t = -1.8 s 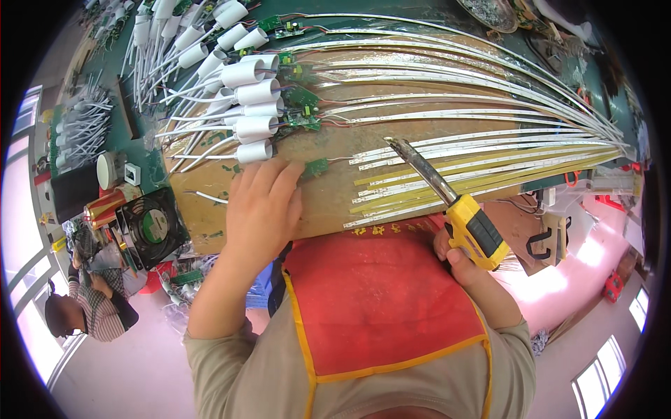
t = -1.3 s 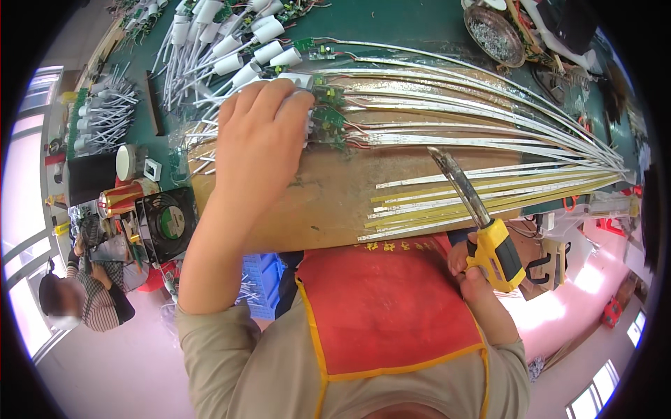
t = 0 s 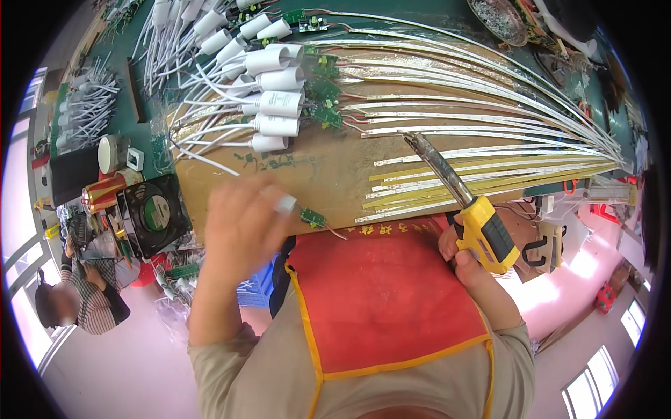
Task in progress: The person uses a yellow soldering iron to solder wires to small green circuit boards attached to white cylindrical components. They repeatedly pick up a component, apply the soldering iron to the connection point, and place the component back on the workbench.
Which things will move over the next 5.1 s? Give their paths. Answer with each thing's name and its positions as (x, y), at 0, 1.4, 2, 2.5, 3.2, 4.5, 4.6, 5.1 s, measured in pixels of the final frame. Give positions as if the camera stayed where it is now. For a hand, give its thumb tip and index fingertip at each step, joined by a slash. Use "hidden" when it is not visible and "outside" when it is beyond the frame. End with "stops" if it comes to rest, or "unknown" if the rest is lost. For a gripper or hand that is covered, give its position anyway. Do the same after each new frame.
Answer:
yellow soldering iron: (475, 213) (464, 220) (449, 223) stops
white cap with cord and circuit board: (281, 202) (276, 176) (282, 176) stops
left hand: (280, 214)/(288, 191) (341, 177)/(354, 163) (348, 184)/(366, 168) (348, 183)/(366, 168) (349, 184)/(366, 169) (352, 179)/(367, 167) stops
right hand: (455, 256)/(453, 225) (444, 261)/(445, 255) (440, 265)/(446, 258) (438, 262)/(442, 254) (437, 264)/(442, 257) (441, 263)/(443, 247) (441, 263)/(443, 248) (439, 264)/(442, 252)

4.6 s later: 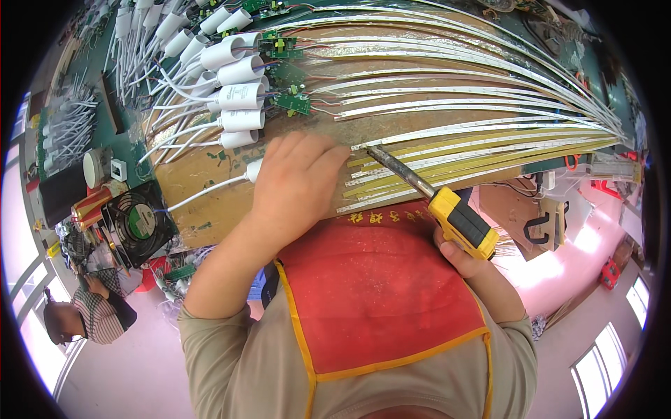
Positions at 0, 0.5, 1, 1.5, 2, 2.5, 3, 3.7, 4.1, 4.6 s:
yellow soldering iron: (442, 202) (442, 203) (437, 201) (444, 202) (441, 201) (442, 201) (441, 201) (446, 203) (452, 202) (457, 204)
right hand: (436, 248)/(437, 231) (434, 249)/(436, 236) (431, 249)/(428, 221) (434, 249)/(436, 235) stops

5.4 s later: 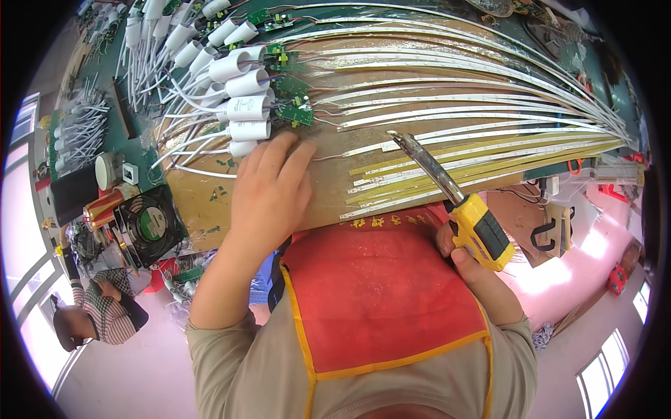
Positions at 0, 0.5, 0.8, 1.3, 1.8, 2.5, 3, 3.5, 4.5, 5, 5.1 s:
yellow soldering iron: (468, 209) (475, 209) (474, 209) (473, 205) (469, 202) (467, 202) (474, 198) (469, 200) (451, 196) (424, 176) (421, 174)
white cap with cord and circuit board: (257, 173) (251, 173) (248, 174) (242, 175) (245, 170) stops
white cap with cord and circuit board: hidden hidden hidden hidden (181, 36) (188, 56) (244, 140) (262, 150) (247, 147) (241, 149) (241, 149)
left hand: (304, 173)/(313, 148) (297, 135)/(312, 113) (303, 138)/(313, 118) (305, 152)/(315, 139) (186, 60)/(189, 40) (184, 66)/(193, 39) (276, 176)/(287, 155) (332, 172)/(341, 159) (319, 135)/(332, 124) stops
right hand: (447, 252)/(449, 242) (456, 252)/(455, 239) (454, 253)/(452, 237) (455, 250)/(450, 232) (452, 249)/(449, 230) (444, 250)/(445, 220) (453, 245)/(452, 209) (446, 246)/(448, 229) (433, 242)/(435, 234) (416, 231)/(420, 211) (415, 228)/(419, 207)

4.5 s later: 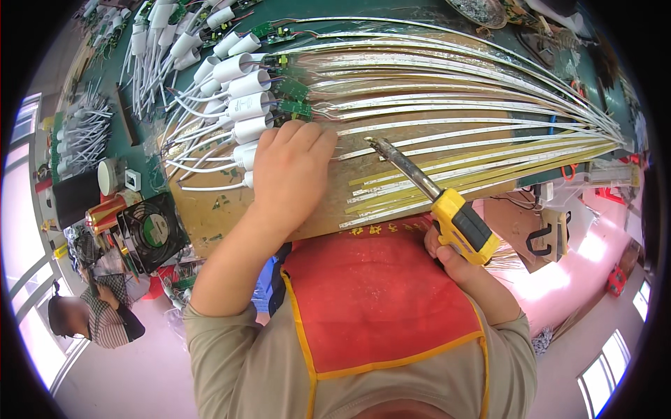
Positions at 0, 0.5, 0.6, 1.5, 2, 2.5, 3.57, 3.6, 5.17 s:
yellow soldering iron: (447, 204) (420, 186) (418, 183) (421, 184) (433, 189) (423, 188) stops
right hand: (430, 249)/(432, 242) (414, 239)/(417, 219) (412, 236)/(416, 215) (417, 230)/(419, 220) (420, 247)/(423, 227) (416, 244)/(420, 223) (415, 240)/(420, 219) stops

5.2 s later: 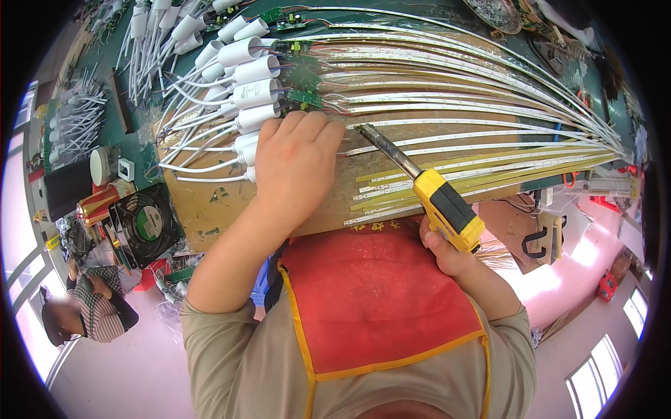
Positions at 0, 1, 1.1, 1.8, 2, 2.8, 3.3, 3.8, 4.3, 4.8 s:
yellow soldering iron: (428, 184) (425, 183) (425, 182) (428, 181) (428, 181) (441, 183) (443, 184) (448, 185) (460, 188) (472, 187)
right hand: (421, 237)/(423, 216) (418, 237)/(422, 214) (417, 236)/(422, 216) (419, 235)/(423, 210) (419, 235)/(422, 210) (428, 236)/(429, 215) (428, 236)/(429, 235) (429, 238)/(433, 236) (442, 241)/(441, 198) (447, 237)/(448, 232)

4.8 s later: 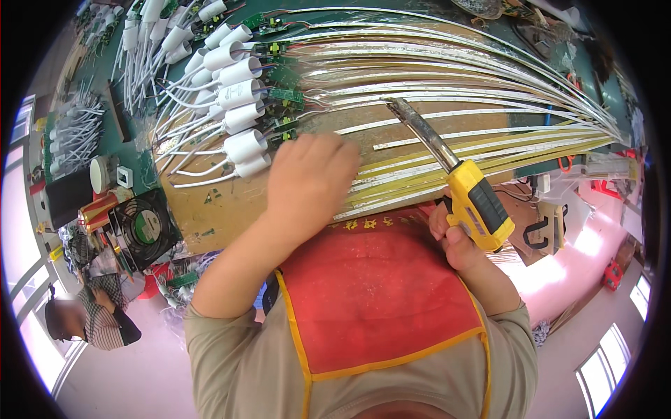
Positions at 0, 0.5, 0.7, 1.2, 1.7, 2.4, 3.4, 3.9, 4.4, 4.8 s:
yellow soldering iron: (463, 176) (471, 175) (475, 172) (475, 172) (469, 172) (472, 176) (456, 181) (449, 190) (429, 209) (422, 208)
white cap with cord and circuit board: hidden hidden hidden hidden hidden (173, 34) (246, 205) (250, 206) stops
long white LED strip: (478, 131) (483, 127) (477, 131) (479, 130) (462, 136) stops
left hand: (351, 161)/(351, 151) (370, 148)/(365, 145) (354, 157)/(349, 153) (367, 149)/(360, 147) (333, 169)/(326, 168) (185, 34)/(176, 19) (295, 207)/(294, 181) (300, 191)/(309, 179) (310, 176)/(320, 164) (310, 177)/(322, 163)
right hand: (441, 228)/(442, 223) (456, 234)/(450, 181) (458, 232)/(451, 179) (457, 230)/(451, 179) (452, 229)/(445, 182) (456, 231)/(449, 192) (435, 230)/(439, 230) (431, 240)/(434, 230) (423, 257)/(428, 239) (423, 256)/(426, 236)

